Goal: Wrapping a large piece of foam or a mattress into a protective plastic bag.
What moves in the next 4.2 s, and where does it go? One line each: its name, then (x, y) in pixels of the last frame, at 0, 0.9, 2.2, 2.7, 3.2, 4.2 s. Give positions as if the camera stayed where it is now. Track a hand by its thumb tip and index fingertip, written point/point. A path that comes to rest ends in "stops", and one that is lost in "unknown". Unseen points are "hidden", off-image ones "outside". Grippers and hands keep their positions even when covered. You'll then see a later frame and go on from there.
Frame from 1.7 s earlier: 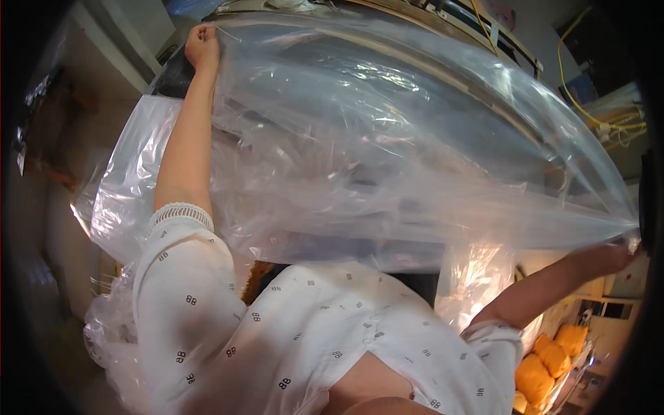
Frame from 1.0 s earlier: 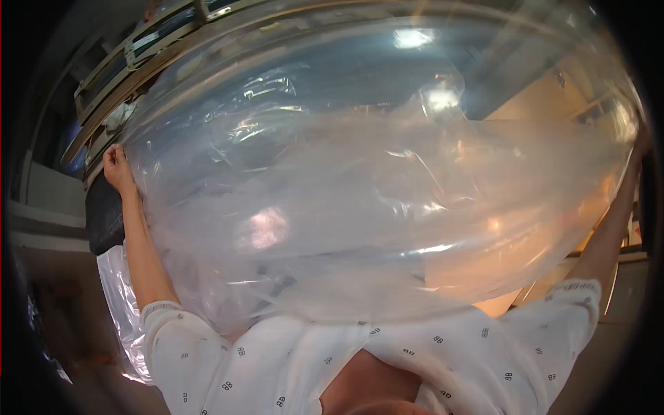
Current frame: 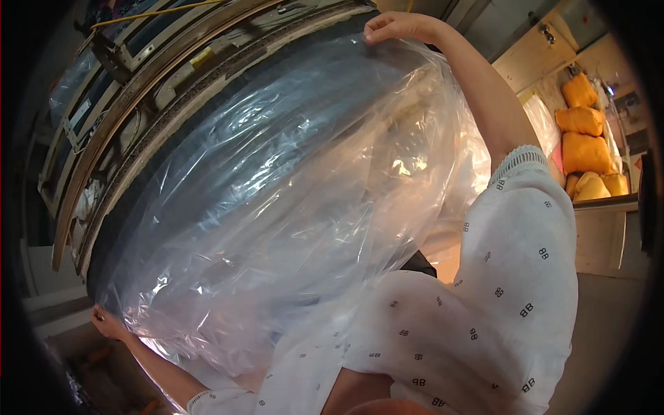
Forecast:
large clear plastic bag: (285, 202) (279, 236) (229, 213) (214, 220) (201, 232) (203, 241)
long wooden press bar of the sealer: (145, 78) (145, 78) (145, 78) (152, 121) (151, 68) (151, 68)
left hand: (95, 307)/(93, 310) (111, 371)/(109, 364) (81, 246)/(82, 254) (71, 282)/(77, 274) (67, 286)/(74, 279) (84, 343)/(81, 342)
right hand: (365, 39)/(372, 42) (349, 29)/(348, 27) outside outside (384, 13)/(387, 19) (404, 24)/(409, 29)

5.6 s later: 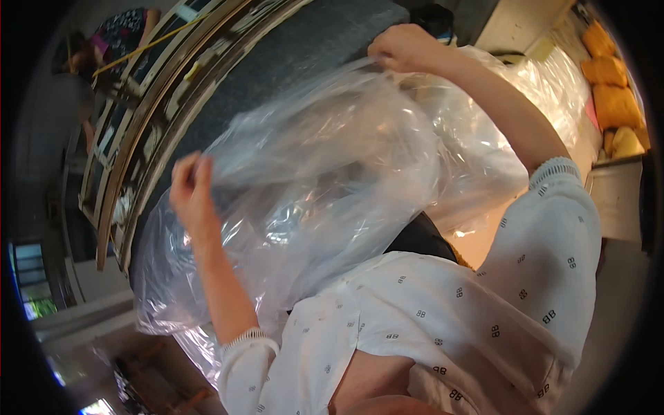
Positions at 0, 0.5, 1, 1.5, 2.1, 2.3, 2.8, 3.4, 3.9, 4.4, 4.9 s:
large clear plastic bag: (296, 197) (295, 223) (317, 207) (315, 168) (286, 231) (288, 240) (268, 236) (256, 219) (231, 243) (270, 241) (306, 174)
left hand: (205, 163)/(203, 161) (136, 360)/(135, 358) (135, 277)/(134, 278) (150, 310)/(151, 311) (138, 274)/(138, 280) (131, 288)/(133, 294) (135, 275)/(137, 280) (135, 274)/(137, 279) (136, 274)/(137, 279) (139, 268)/(140, 273) (135, 238)/(136, 240)
right hand: (376, 62)/(378, 57) (417, 127)/(406, 118) (561, 74)/(563, 72) (363, 14)/outside (295, 43)/(297, 45) (316, 247)/(315, 249) (324, 101)/(351, 111) (270, 262)/(268, 269) (270, 251)/(271, 248) (324, 168)/(311, 156) unknown

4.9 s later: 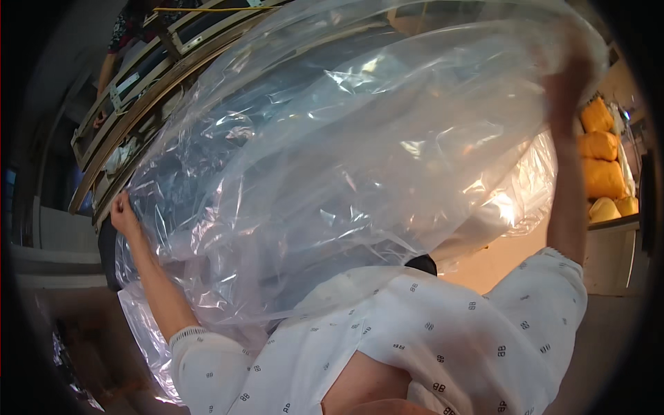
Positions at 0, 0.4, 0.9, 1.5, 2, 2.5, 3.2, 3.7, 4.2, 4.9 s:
large clear plastic bag: (342, 166) (305, 205) (309, 194) (296, 188) (286, 190) (278, 184) (281, 169) (281, 173) (292, 197) (297, 224)
long wooden press bar of the sealer: (161, 85) (161, 85) (161, 85) (161, 85) (161, 85) (161, 85) (217, 71) (211, 51) stops
left hand: (123, 193)/(123, 196) (110, 244)/(107, 248) (110, 246)/(106, 251) (103, 273)/(100, 273) (103, 296)/(103, 293) (99, 222)/(100, 220) (93, 226)/(96, 225) (97, 223)/(100, 223) (115, 169)/(114, 164) (139, 262)/(139, 260)
right hand: (541, 49)/(554, 30) (428, 106)/(430, 91) (403, 78)/(403, 67) (366, 44)/(371, 45) (374, 12)/(374, 13) (370, 19)/(370, 18) (371, 12)/(383, 13) (379, 20)/(388, 25) (349, 79)/(364, 85) (390, 170)/(388, 169)

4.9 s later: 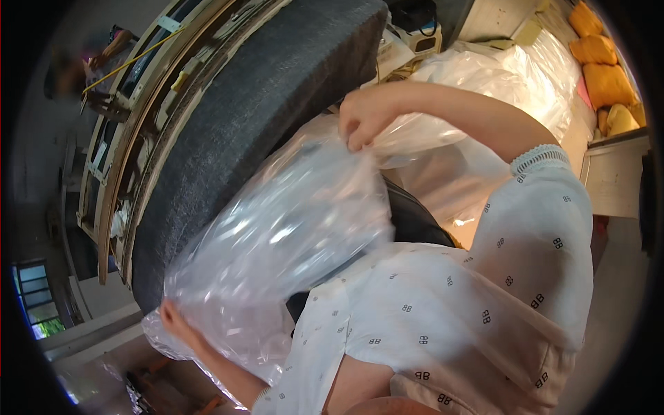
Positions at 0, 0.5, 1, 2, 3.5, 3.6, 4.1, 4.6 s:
large clear plastic bag: (285, 228) (303, 215) (295, 165) (302, 229) (287, 203) (283, 195) (277, 208) (276, 223)
left hand: (167, 307)/(168, 304) (141, 314)/(141, 315) (141, 297)/(143, 301) (131, 289)/(134, 295) (149, 303)/(148, 301) (147, 302)/(145, 300) (143, 333)/(142, 331) (171, 378)/(166, 376)
right hand: (357, 145)/(357, 143) (506, 97)/(504, 89) outside (362, 229)/(363, 237) (454, 125)/(460, 129) (425, 96)/(429, 86) (287, 62)/(280, 48) (276, 43)/(278, 34)

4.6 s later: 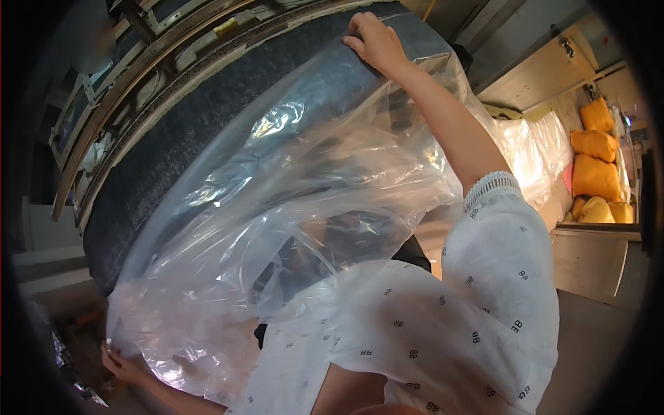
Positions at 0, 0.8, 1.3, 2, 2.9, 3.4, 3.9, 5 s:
large clear plastic bag: (280, 218) (256, 175) (255, 163) (254, 163) (269, 228) (295, 196) (318, 163) (347, 142)
left hand: (108, 350)/(103, 345) (84, 223)/(84, 224) (80, 217)/(81, 221) (87, 217)/(90, 218) (103, 333)/(95, 325) (298, 69)/(290, 53) (320, 64)/(321, 74) (355, 65)/(373, 52)
right hand: (345, 39)/(349, 32) outside outside outside (312, 103)/(301, 81) (323, 102)/(313, 71) (359, 101)/(339, 64) (391, 116)/(373, 77)

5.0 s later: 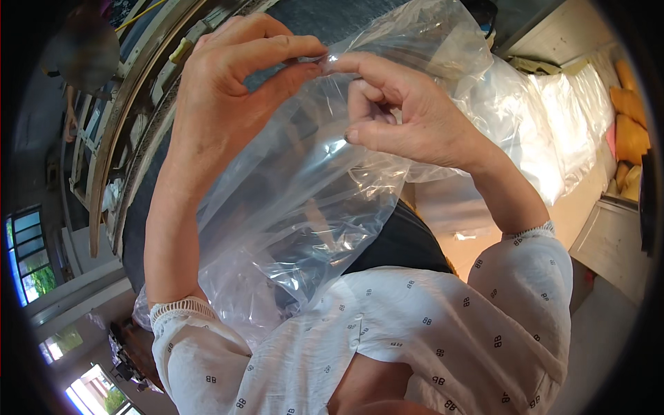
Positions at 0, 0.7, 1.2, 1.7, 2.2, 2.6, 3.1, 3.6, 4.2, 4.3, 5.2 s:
large clear plastic bag: (301, 187) (272, 207) (318, 235) (320, 168) (319, 160) (265, 214) (269, 201) (227, 255) (245, 242) (227, 245) (277, 253)
left hand: (299, 73)/(317, 49) (183, 89)/(176, 85) (105, 300)/(102, 301) (127, 243)/(125, 243) (131, 285)/(130, 287) (126, 243)/(125, 247) (119, 260)/(119, 263) (121, 266)/(123, 266) (125, 268)/(125, 270) (126, 274)/(126, 276) (124, 267)/(120, 267)
right hand: (362, 135)/(330, 82) (290, 56)/(286, 45) (490, 130)/(485, 129) unknown

